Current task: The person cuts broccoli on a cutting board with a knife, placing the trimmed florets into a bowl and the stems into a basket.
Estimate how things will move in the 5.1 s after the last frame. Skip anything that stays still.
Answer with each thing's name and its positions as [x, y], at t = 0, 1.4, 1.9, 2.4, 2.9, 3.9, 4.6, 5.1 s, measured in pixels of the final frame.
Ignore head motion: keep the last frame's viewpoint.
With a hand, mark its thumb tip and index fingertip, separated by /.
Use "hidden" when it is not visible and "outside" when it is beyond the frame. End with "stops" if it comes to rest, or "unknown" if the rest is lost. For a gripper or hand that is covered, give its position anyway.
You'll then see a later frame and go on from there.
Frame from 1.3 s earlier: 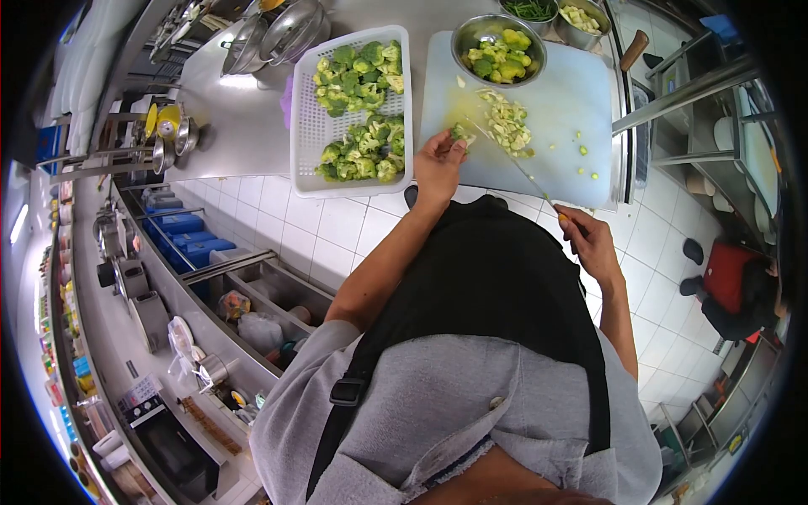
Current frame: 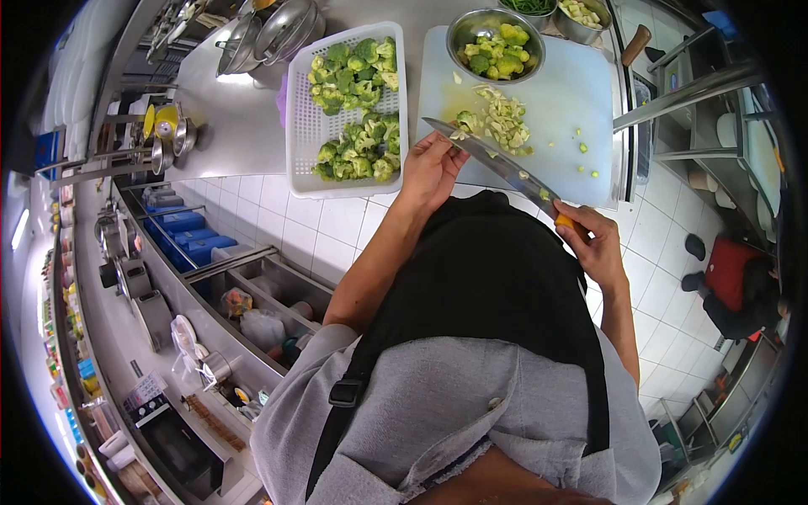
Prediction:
knife with orange handle: [510, 172] [489, 160] [504, 142] [502, 145] [489, 161] [500, 152] stops
broccoli floret: [462, 126] [465, 161] [476, 149] [437, 130] [317, 70] [306, 79] stops
left hand: [450, 132]/[458, 124] [463, 147]/[470, 145] [456, 144]/[467, 135] [419, 131]/[436, 120] [309, 70]/[313, 68] [369, 107]/[357, 108] [379, 104]/[365, 100] [373, 103]/[364, 98]
right hand: [559, 229]/[557, 202] [541, 215]/[539, 187] [543, 186]/[534, 183] [544, 182]/[535, 185] [536, 195]/[527, 198] [544, 186]/[536, 191] stops

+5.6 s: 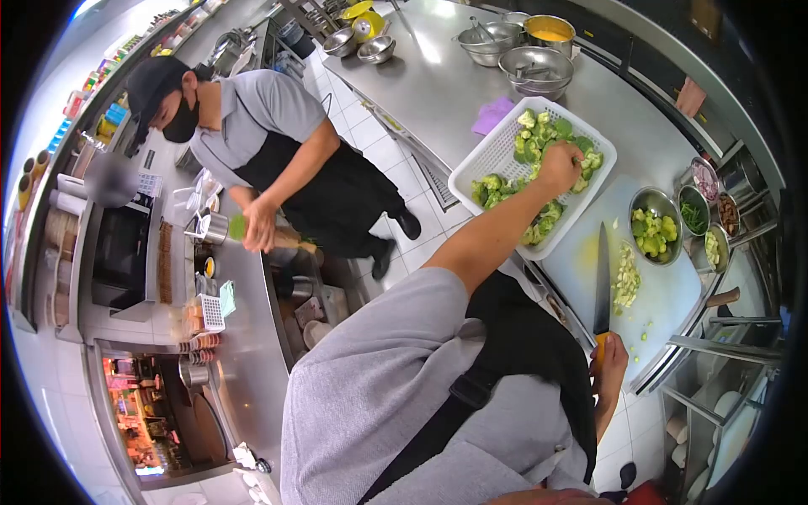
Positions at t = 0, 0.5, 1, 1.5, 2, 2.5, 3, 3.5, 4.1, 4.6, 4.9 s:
knife with orange handle: [603, 293] [603, 290] [608, 297] [619, 283] [612, 290] [622, 272] [618, 279] [611, 293] [611, 284] stops
broccoli floret: hidden hidden hidden [598, 231] [620, 247] [613, 251] [609, 249] [602, 266] [560, 183] [530, 122] [530, 120]
left hand: [576, 165]/[579, 158] [548, 188]/[537, 179] [545, 152]/[542, 154] [596, 233]/[605, 218] [615, 247]/[625, 234] [605, 260]/[609, 240] [603, 260]/[606, 241] [596, 273]/[603, 256] [555, 185]/[555, 173] [533, 131]/[532, 119] [541, 205]/[535, 193]
right hand: [611, 334]/[599, 336] [612, 330]/[600, 332] [611, 332]/[603, 332] [607, 318]/[604, 315] [605, 319]/[602, 314] [616, 321]/[615, 309] [611, 335]/[613, 321] [607, 324]/[609, 312] [611, 325]/[605, 320] stops

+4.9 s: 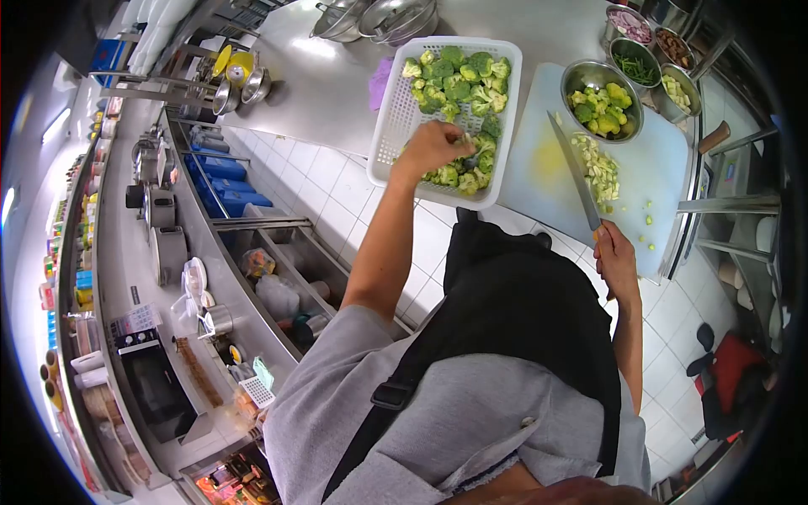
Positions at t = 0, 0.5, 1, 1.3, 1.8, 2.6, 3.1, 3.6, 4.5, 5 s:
knife with orange handle: [581, 184] [580, 183] [580, 182] [583, 189] [575, 198] [585, 184] [588, 188] [589, 192] [585, 209] [583, 215]
broccoli floret: hidden [458, 125] [508, 141] [564, 205] [558, 202] [425, 59] hidden hidden hidden hidden
broccoli floret: hidden hidden hidden hidden hidden hidden [466, 133] [522, 137] [558, 187] [562, 182]
left hand: [466, 147]/[456, 137] [455, 132]/[455, 120] [500, 147]/[507, 122] [558, 212]/[562, 196] [560, 209]/[564, 198] [436, 64]/[429, 60] [469, 135]/[465, 128] [524, 144]/[520, 139] [562, 193]/[560, 177] [562, 188]/[554, 175]
right hand: [602, 230]/[595, 224] [601, 231]/[596, 225] [603, 230]/[597, 227] [602, 233]/[598, 232] [597, 242]/[594, 238] [606, 234]/[602, 231] [605, 235]/[602, 230] [604, 236]/[602, 231] [601, 261]/[599, 251] [597, 267]/[597, 254]

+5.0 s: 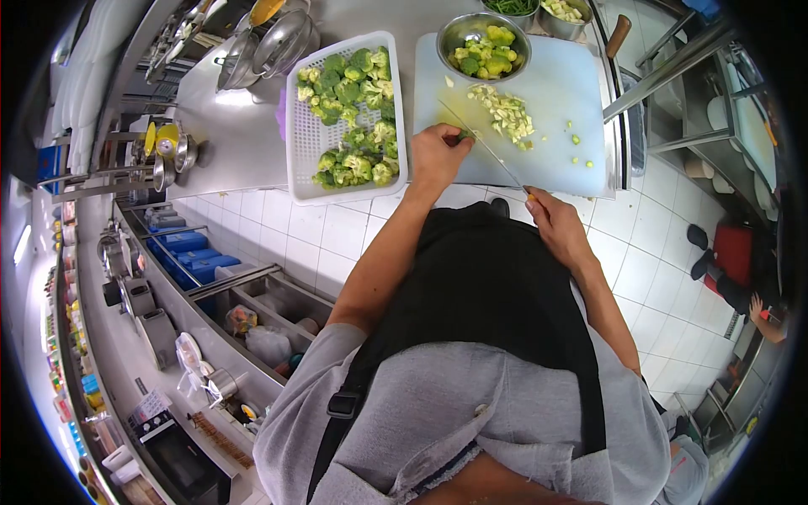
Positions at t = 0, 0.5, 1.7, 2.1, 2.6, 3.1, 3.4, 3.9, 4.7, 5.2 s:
knife with orange handle: [497, 158] [485, 143] [483, 129] [485, 130] [487, 137] [483, 137] [469, 128] [483, 122] stops
broccoli floret: hidden hidden hidden [420, 125] [470, 143] [470, 141] [465, 140] [355, 112] hidden hidden
left hand: [470, 142]/[459, 134] [465, 146]/[455, 136] [358, 135]/[349, 129] [426, 129]/[424, 120] [473, 151]/[460, 142] [475, 146]/[464, 147] [469, 145]/[458, 148] [364, 117]/[355, 116] [343, 125]/[341, 122] [384, 131]/[375, 122]
right hand: [531, 202]/[529, 190] [519, 177]/[517, 175] [516, 170]/[515, 162] [518, 169]/[516, 162] [520, 171]/[516, 172] [516, 170]/[513, 174] [501, 161]/[501, 169] [518, 157]/[515, 168] stops

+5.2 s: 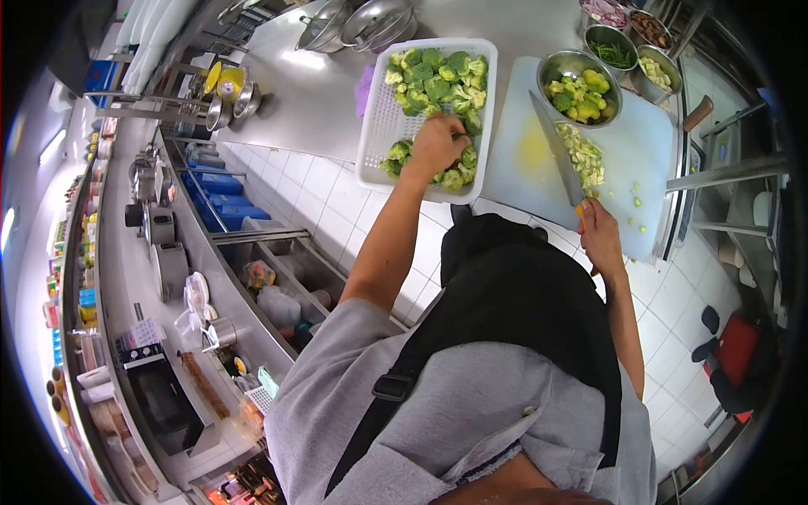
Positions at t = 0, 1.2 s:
knife with orange handle: [563, 159] [562, 180]
left hand: [466, 139]/[459, 127] [550, 192]/[536, 178]
right hand: [586, 203]/[581, 212] [585, 224]/[580, 219]

